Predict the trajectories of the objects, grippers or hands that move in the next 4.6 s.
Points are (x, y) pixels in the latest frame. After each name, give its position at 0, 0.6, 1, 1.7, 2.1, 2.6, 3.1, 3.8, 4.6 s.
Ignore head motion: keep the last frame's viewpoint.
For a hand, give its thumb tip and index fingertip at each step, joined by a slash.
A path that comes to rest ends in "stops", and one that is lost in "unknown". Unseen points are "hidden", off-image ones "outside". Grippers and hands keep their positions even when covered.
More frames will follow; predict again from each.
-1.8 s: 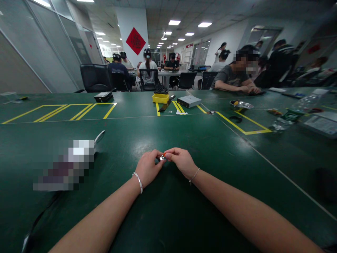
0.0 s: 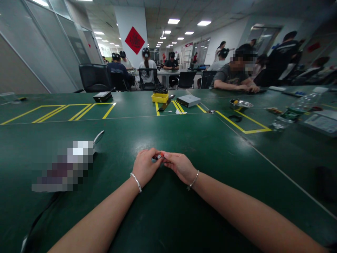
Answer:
small metal switch with red and black body: (159, 157) (233, 138) (236, 139) (241, 142) (237, 138) (237, 134) (163, 159) (160, 159) (157, 155)
small orange cap: (162, 155) hidden hidden (245, 141) (245, 141) (245, 141) (245, 141) (209, 147) (171, 153)
left hand: (161, 158)/(160, 158) (162, 161)/(161, 154) (162, 163)/(163, 157) (164, 165)/(164, 152) (165, 166)/(164, 149) (163, 165)/(165, 155) (166, 162)/(167, 160) (159, 155)/(162, 156) (161, 158)/(161, 155)
right hand: (164, 155)/(160, 154) (231, 135)/(229, 134) (243, 137)/(241, 138) (189, 144)/(185, 136) (241, 143)/(236, 137) (238, 136)/(236, 134) (167, 159)/(165, 158) (234, 144)/(233, 144) (171, 150)/(169, 157)

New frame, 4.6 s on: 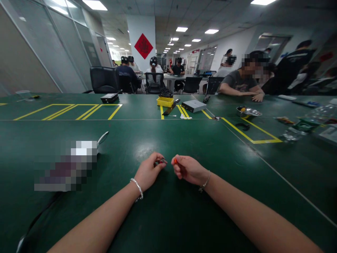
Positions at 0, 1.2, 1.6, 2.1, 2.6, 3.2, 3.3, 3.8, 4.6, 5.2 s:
small metal switch with red and black body: (161, 162) (167, 166) (167, 168) (169, 165) (169, 162) (165, 160) (166, 160) stops
left hand: (164, 164)/(164, 161) (168, 172)/(164, 168) (167, 173)/(166, 168) (168, 170)/(170, 166) (166, 165)/(170, 166) (168, 167)/(163, 164) (169, 169)/(163, 166) (165, 162)/(167, 157) (167, 166)/(167, 158) (169, 167)/(169, 162)
right hand: (175, 157)/(172, 164) (173, 166)/(172, 163) (173, 170)/(174, 164) (174, 161)/(173, 162) (180, 153)/(177, 161) (178, 156)/(178, 158) (178, 158)/(178, 158) (176, 161)/(174, 160) (176, 161)/(175, 158) (177, 155)/(175, 158)

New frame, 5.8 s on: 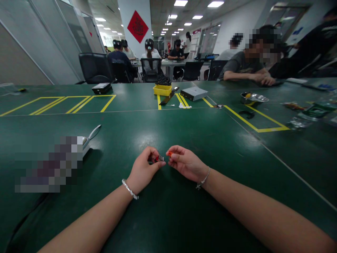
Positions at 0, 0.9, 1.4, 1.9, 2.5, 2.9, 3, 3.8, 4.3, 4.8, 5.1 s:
small metal switch with red and black body: (160, 159) (162, 156) (161, 159) (161, 157) (158, 156) (189, 139) (205, 129) (245, 139) (271, 146) (271, 146) hidden
small orange cap: (170, 153) (169, 154) (168, 156) (165, 156) (160, 155) (192, 137) (210, 127) (252, 138) (279, 145) stops
left hand: (163, 163)/(158, 158) (160, 157)/(164, 157) (162, 162)/(162, 159) (162, 161)/(162, 158) (158, 159)/(157, 157) (163, 163)/(163, 153) (163, 164)/(163, 155) stops
right hand: (171, 157)/(172, 151) (172, 152)/(170, 155) (169, 162)/(169, 155) (167, 161)/(164, 154) (163, 170)/(158, 149) (190, 135)/(189, 133) (208, 129)/(206, 128) (257, 138)/(265, 135) (174, 157)/(170, 145) (236, 133)/(239, 130) (260, 141)/(268, 139)

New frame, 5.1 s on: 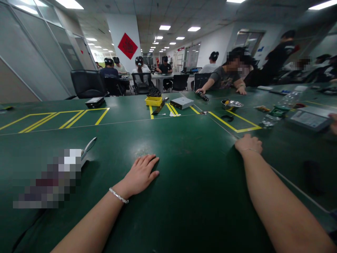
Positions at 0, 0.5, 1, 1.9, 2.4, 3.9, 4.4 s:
small metal switch with red and black body: hidden hidden hidden (165, 174) (163, 169) (160, 160) (156, 165)
small orange cap: (244, 140) (244, 140) (244, 140) hidden hidden (161, 154) (162, 154)
left hand: (158, 172)/(159, 159) (159, 180)/(159, 165) (162, 169)/(161, 160) (163, 176)/(162, 175) (163, 172)/(164, 171) (159, 161)/(160, 166) (159, 167)/(158, 164)
right hand: (239, 140)/(245, 138) (240, 139)/(241, 139) (184, 145)/(182, 146) (226, 136)/(230, 132) unknown

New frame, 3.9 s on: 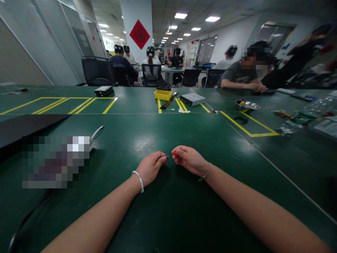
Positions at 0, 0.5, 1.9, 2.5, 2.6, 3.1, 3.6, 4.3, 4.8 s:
small metal switch with red and black body: (166, 157) (162, 161) (166, 159) (166, 160) (184, 156) (250, 145) (253, 146) (257, 149) hidden
left hand: (165, 158)/(166, 163) (165, 164)/(164, 161) (167, 161)/(165, 162) (167, 162)/(164, 163) (168, 164)/(166, 162) (166, 167)/(166, 156) (164, 161)/(166, 156) (165, 165)/(167, 154) unknown
right hand: (176, 151)/(174, 153) (175, 151)/(173, 151) (169, 156)/(170, 156) (168, 159)/(169, 159) (170, 157)/(172, 156) (253, 143)/(252, 144) (243, 136)/(250, 132) (225, 135)/(230, 131) (253, 145)/(254, 145)

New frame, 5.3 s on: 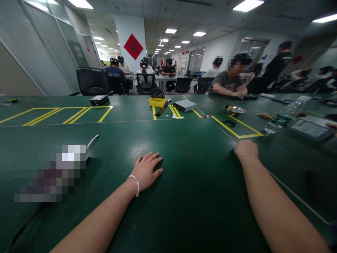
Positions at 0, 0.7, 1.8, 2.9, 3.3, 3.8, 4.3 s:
small orange cap: hidden (240, 149) (212, 141) (170, 156) (168, 158) (165, 161) (163, 160)
right hand: (238, 145)/(237, 146) (160, 165)/(160, 163) (211, 145)/(209, 144) (171, 157)/(170, 156) (170, 161)/(167, 156) (165, 162)/(164, 159) (165, 160)/(163, 160)

